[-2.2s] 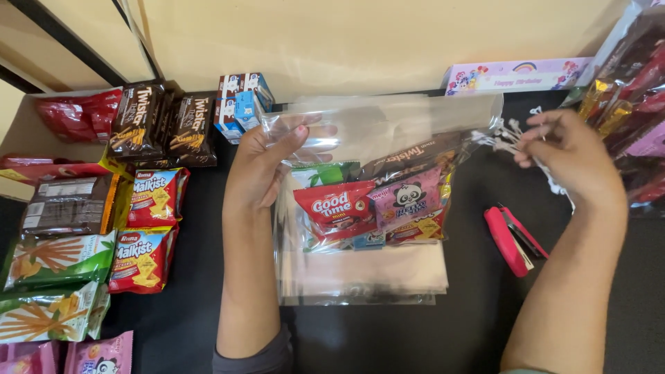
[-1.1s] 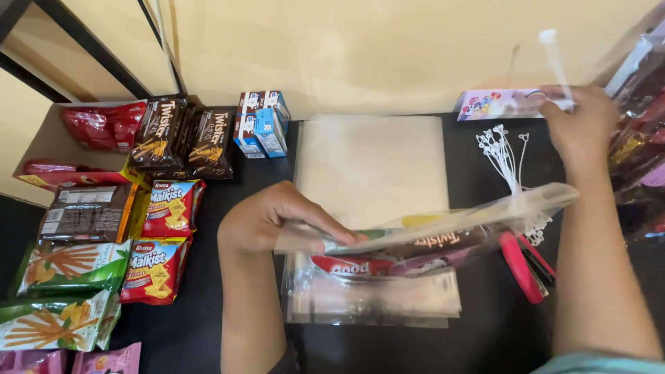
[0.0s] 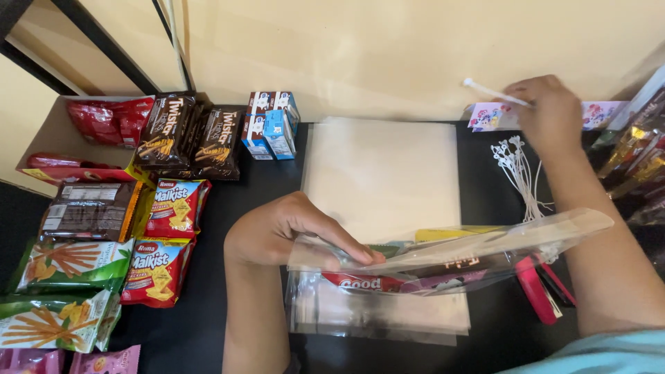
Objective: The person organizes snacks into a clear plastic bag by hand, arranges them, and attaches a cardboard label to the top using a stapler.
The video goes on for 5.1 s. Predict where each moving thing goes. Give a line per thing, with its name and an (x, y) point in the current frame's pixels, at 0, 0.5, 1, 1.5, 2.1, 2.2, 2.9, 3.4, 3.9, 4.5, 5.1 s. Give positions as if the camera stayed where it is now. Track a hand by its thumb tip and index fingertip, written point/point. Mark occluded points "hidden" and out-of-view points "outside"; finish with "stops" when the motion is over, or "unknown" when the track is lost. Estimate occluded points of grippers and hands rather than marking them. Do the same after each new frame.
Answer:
clear plastic bag of snacks: (436, 262) (440, 262) (425, 252) (399, 271) (362, 300) (360, 300) (363, 310) (389, 298) (409, 267) (404, 263) (400, 272)
white plastic loop handle: (514, 100) (476, 121) hidden hidden (350, 243) (331, 247) (295, 240) (467, 222) (625, 206) (607, 207) (626, 171)
pink Happy Birthday cardboard label: (542, 115) (553, 111) hidden hidden (533, 211) (518, 262) (450, 257) (426, 249) (437, 208) (432, 208) (430, 218)
left hand: (339, 271)/(366, 257) (339, 270)/(368, 257) (349, 235)/(373, 222) (338, 228)/(354, 202) (327, 228)/(339, 219) (326, 225)/(337, 217) (308, 227)/(313, 208) (317, 229)/(337, 200) (325, 218)/(334, 189) (341, 223)/(318, 211) (344, 220)/(341, 207)
right hand: (505, 107)/(509, 89) (479, 115)/(483, 89) unknown

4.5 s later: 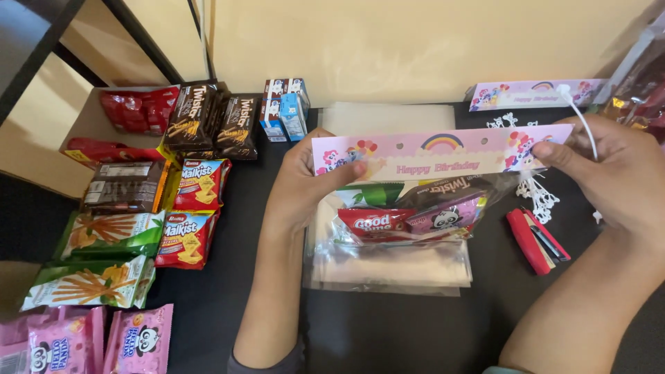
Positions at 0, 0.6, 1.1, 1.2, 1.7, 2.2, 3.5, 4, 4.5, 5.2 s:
clear plastic bag of snacks: (418, 206) (416, 205) (419, 209) (420, 209) (414, 215) (412, 216) (412, 215) (410, 216) stops
white plastic loop handle: (593, 145) (607, 110) (522, 121) (508, 124) (436, 141) (425, 153) (444, 151) (425, 151) (421, 149) (429, 148)
pink Happy Birthday cardboard label: (442, 155) (441, 153) (444, 158) (444, 159) (438, 165) (438, 171) (443, 169) (443, 168) (435, 166) (430, 169)
left hand: (363, 165)/(342, 158) (366, 163)/(362, 154) (370, 166)/(368, 157) (372, 166)/(369, 158) (376, 168)/(374, 162) (382, 174)/(379, 167) (380, 168)/(380, 163) stops
right hand: (537, 143)/(542, 132) (599, 113)/(580, 102) (533, 127)/(533, 107) (515, 126)/(517, 109) (443, 142)/(445, 137) (431, 148)/(436, 147) (463, 150)/(451, 157) (447, 141)/(437, 142) (467, 153)/(431, 136) (438, 152)/(416, 143)

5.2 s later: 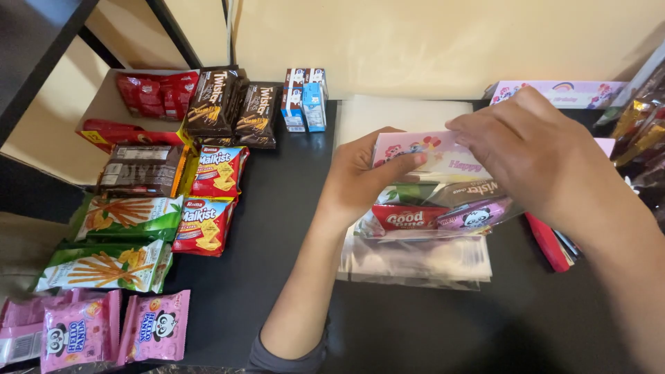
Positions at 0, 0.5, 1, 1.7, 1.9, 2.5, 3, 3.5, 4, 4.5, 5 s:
white plastic loop handle: (467, 136) (472, 136) (472, 133) (472, 135) (474, 133) (482, 131) (480, 133) (477, 134) (478, 134) (485, 128) (536, 111)
pink Happy Birthday cardboard label: (473, 156) (478, 161) (481, 161) (480, 161) (485, 160) (485, 163) (470, 162) (477, 161) (477, 161) (483, 161) (494, 159)
right hand: (479, 140)/(459, 129) (453, 146)/(460, 139) (451, 147)/(454, 135) (459, 147)/(457, 126) (459, 147)/(463, 138) (466, 148)/(469, 139) (497, 162)/(477, 149) (475, 144)/(472, 141) (469, 141)/(469, 137) (463, 149)/(468, 131) (557, 120)/(551, 105)

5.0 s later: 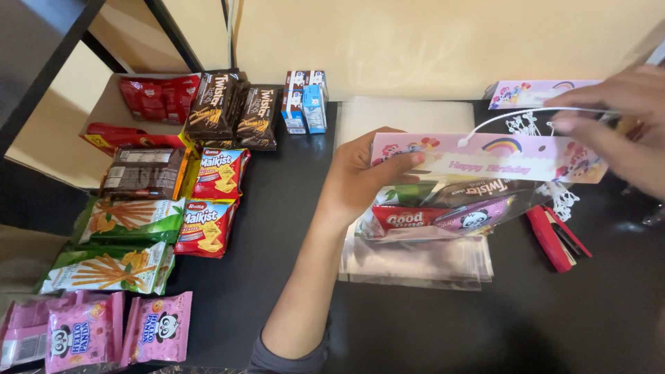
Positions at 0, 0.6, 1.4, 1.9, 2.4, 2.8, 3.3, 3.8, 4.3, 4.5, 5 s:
white plastic loop handle: (535, 110) (539, 77) (515, 62) (509, 66) (514, 65) (505, 69) (499, 68) (507, 68) (511, 69) (513, 68) (520, 74)
right hand: (556, 119)/(549, 104) (597, 118)/(592, 96) (553, 130)/(560, 104) (544, 143)/(542, 98) (545, 146)/(547, 93) (551, 147)/(539, 110) (576, 157)/(543, 118) (539, 146)/(540, 134) (543, 146)/(547, 120) (545, 143)/(546, 129) (554, 151)/(555, 134)

